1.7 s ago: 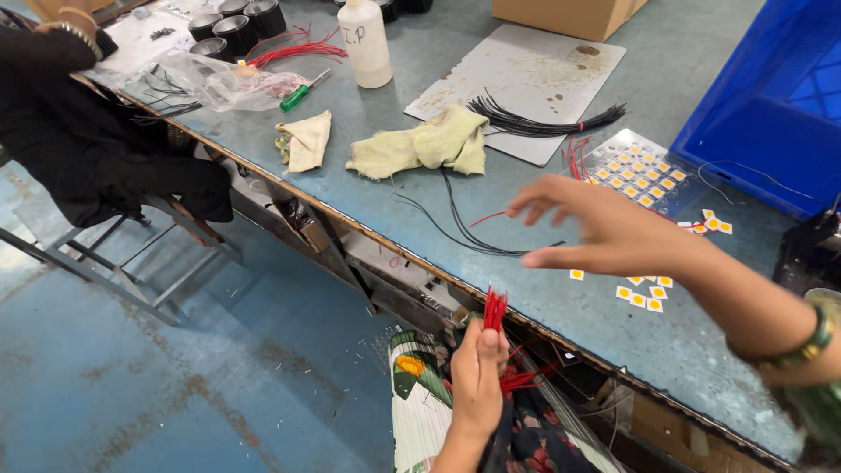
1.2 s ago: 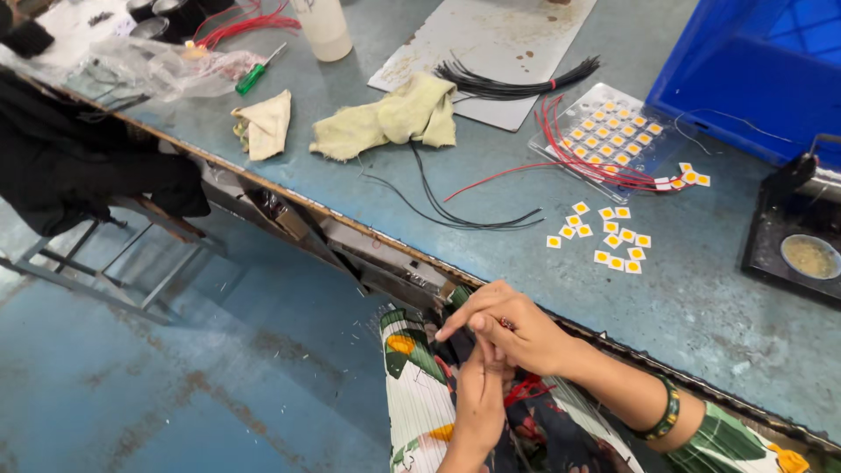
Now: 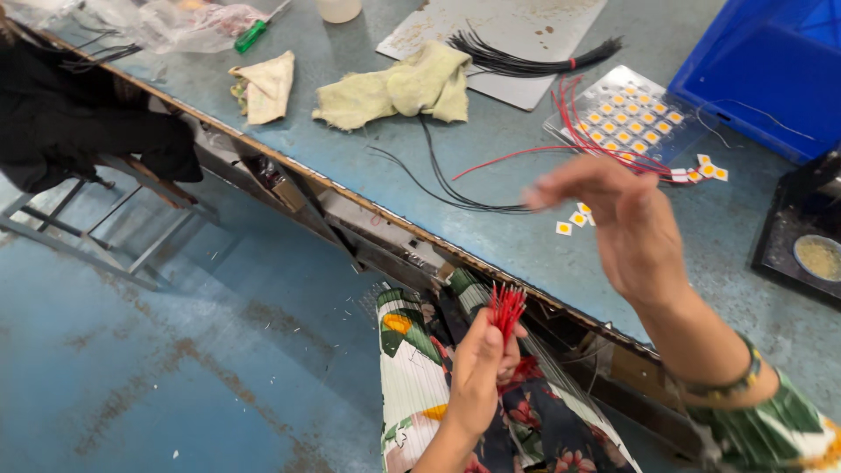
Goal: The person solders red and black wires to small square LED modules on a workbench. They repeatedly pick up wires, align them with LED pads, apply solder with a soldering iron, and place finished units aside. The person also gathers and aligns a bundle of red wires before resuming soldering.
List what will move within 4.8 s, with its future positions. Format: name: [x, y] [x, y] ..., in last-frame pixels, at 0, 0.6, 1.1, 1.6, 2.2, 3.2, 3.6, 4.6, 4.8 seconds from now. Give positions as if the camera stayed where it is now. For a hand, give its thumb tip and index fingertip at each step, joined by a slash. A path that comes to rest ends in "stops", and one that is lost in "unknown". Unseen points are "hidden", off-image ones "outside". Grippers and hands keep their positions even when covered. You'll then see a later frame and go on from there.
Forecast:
right hand: [613, 210]/[527, 209] [521, 323]/[517, 301] [519, 332]/[516, 306] [516, 325]/[512, 304] [535, 291]/[533, 290] [532, 320]/[527, 312] [527, 317]/[525, 315] [524, 331]/[523, 318] [520, 327]/[515, 307]

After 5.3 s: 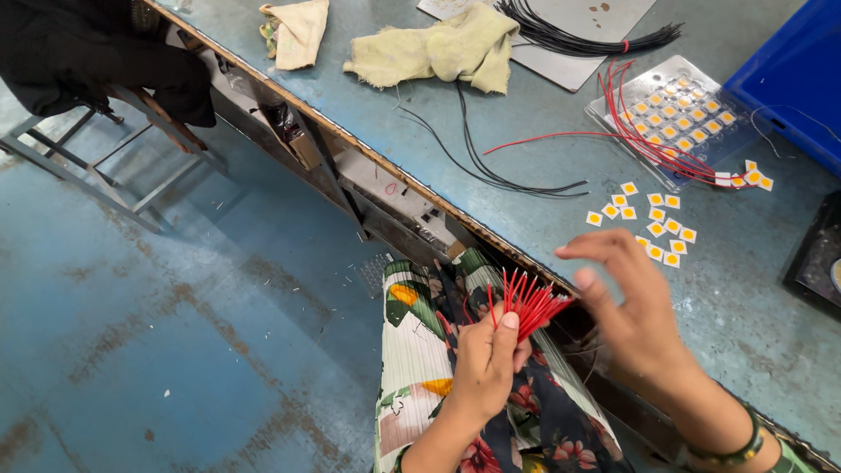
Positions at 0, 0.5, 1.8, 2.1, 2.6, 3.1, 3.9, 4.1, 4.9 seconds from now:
bundle of red wires: [530, 311] [543, 319] [540, 319] [544, 322] [535, 323] [472, 361] [408, 367] [403, 366] [397, 359]
left hand: [509, 314]/[537, 328] [521, 317]/[549, 333] [518, 319]/[548, 338] [523, 321]/[552, 340] [514, 326]/[544, 347] [438, 322]/[462, 346] [297, 307]/[303, 314] [293, 309]/[298, 315] [288, 310]/[293, 317]
right hand: [572, 279]/[564, 260] [553, 303]/[542, 300] [555, 313]/[547, 308] [556, 304]/[545, 302] [548, 298]/[547, 298] [565, 283]/[531, 274] [548, 312]/[460, 353] [560, 310]/[472, 344] [544, 337]/[519, 335]

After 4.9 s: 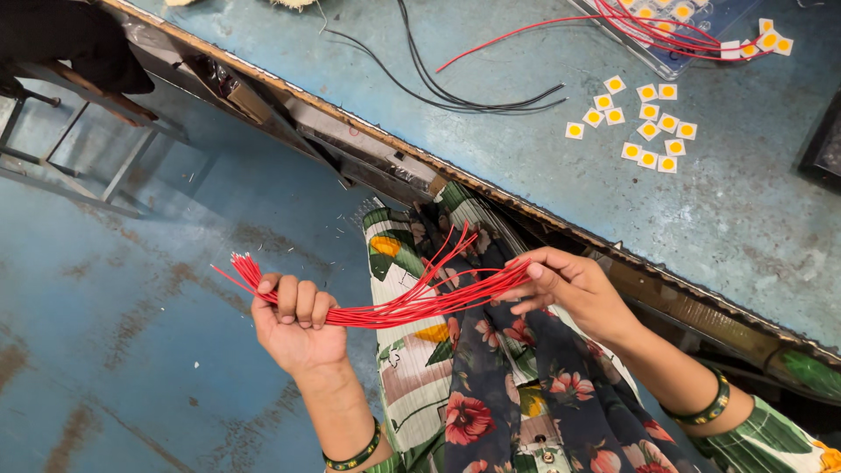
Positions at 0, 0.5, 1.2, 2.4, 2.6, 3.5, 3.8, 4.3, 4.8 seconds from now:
bundle of red wires: [384, 315] [384, 315] [384, 313] [364, 310] [365, 308] [368, 297] [336, 291] [519, 224] [534, 241]
left hand: [262, 286]/[266, 293] [262, 286]/[267, 294] [265, 286]/[271, 292] [269, 286]/[280, 288] [272, 282]/[280, 283] [275, 271]/[284, 273] [287, 270]/[313, 269] [511, 239]/[525, 252] [529, 256]/[550, 250]
right hand: [535, 266]/[509, 267] [532, 273]/[523, 271] [536, 278]/[540, 273] [539, 305]/[533, 301] [524, 314]/[523, 308] [681, 216]/[680, 213] [725, 203]/[718, 209] [571, 241]/[569, 236] [569, 242]/[566, 242]

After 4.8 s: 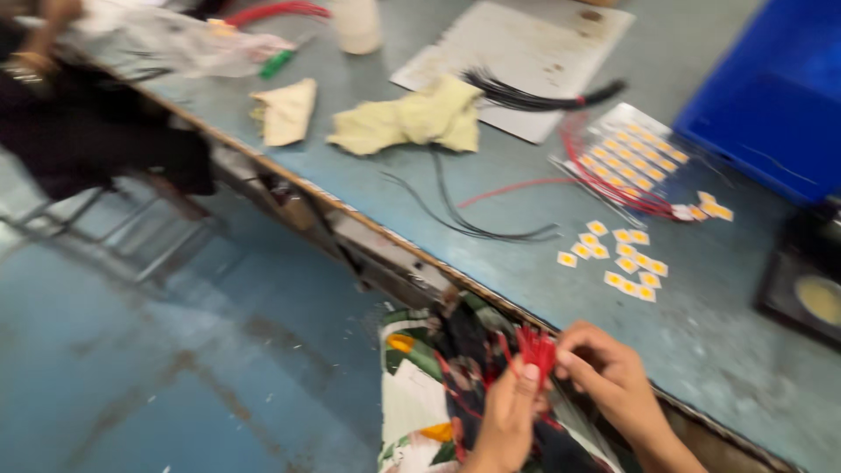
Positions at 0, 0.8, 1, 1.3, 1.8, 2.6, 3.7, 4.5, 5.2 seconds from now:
bundle of red wires: [535, 355] [534, 374] [502, 377] [505, 375] [547, 375] [564, 392] [555, 372] [552, 366] [547, 364]
left hand: [530, 368]/[550, 365] [523, 389]/[536, 387] [505, 369]/[526, 363] [493, 346]/[519, 344] [540, 387]/[548, 399] [560, 405]/[561, 420] [550, 385]/[556, 394] [552, 380]/[557, 388] [548, 375]/[551, 382]
right hand: [567, 359]/[564, 358] [565, 357]/[554, 337] [575, 376]/[532, 313] [504, 363]/[478, 384] [610, 332]/[526, 332] [653, 333]/[503, 312] [586, 376]/[584, 359] [568, 376]/[566, 351] [561, 365]/[561, 353]

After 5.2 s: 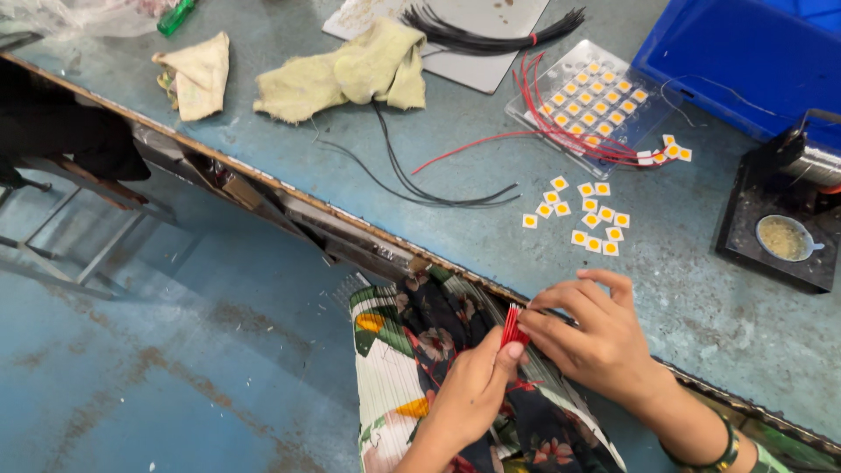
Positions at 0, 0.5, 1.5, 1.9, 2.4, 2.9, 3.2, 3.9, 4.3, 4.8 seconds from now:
bundle of red wires: [514, 330] [484, 302] [518, 336] [517, 318] [521, 332] [593, 237] [481, 311] [610, 200] [624, 200] [624, 203]
left hand: [515, 341]/[519, 345] [490, 310]/[498, 310] [511, 342]/[517, 361] [511, 325]/[519, 341] [597, 222]/[620, 240] [605, 248]/[597, 222] [628, 266]/[621, 233] [708, 233]/[689, 231] [697, 236]/[692, 231] [688, 241]/[687, 234]
right hand: [527, 330]/[527, 318] [506, 301]/[507, 292] [577, 290]/[460, 257] [610, 266]/[487, 243] [603, 257]/[526, 246] [655, 218]/[579, 224] [710, 236]/[620, 230] [595, 343]/[591, 314] [581, 358]/[584, 324] [579, 365]/[580, 329]

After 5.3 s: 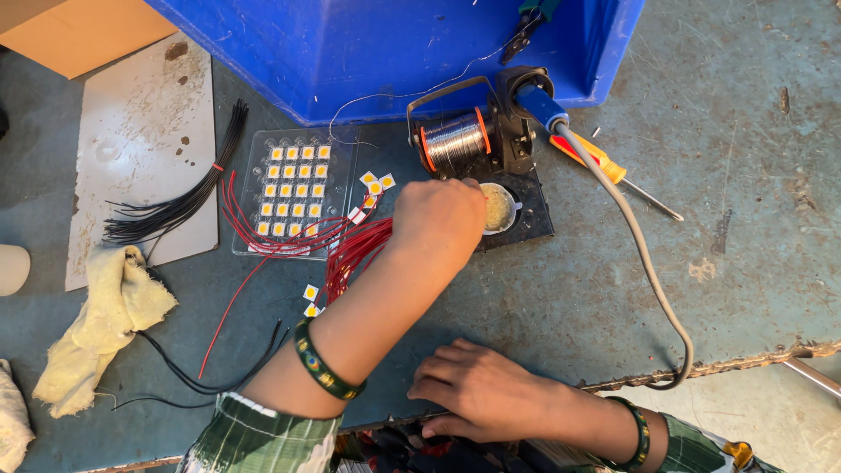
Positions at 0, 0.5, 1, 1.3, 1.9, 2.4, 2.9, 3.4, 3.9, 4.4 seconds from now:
bundle of red wires: [374, 236] [360, 237] [205, 339] [77, 403] [163, 390] [175, 396] [146, 420] stops
left hand: [460, 209]/[459, 200] [441, 203]/[424, 200] [255, 206]/[280, 212] outside/[17, 246] [236, 299]/[229, 305] [283, 317]/[266, 308] [258, 331]/[230, 322] [253, 326]/[224, 321] [243, 333]/[226, 328] [230, 340]/[222, 337]
right hand: [431, 440]/[419, 398] [433, 436]/[421, 395] [436, 398]/[426, 367] [443, 381]/[431, 354] [446, 368]/[434, 341] [451, 366]/[437, 341] [480, 319]/[481, 315] [562, 334]/[561, 319] [555, 334]/[556, 318] [555, 339]/[559, 322]

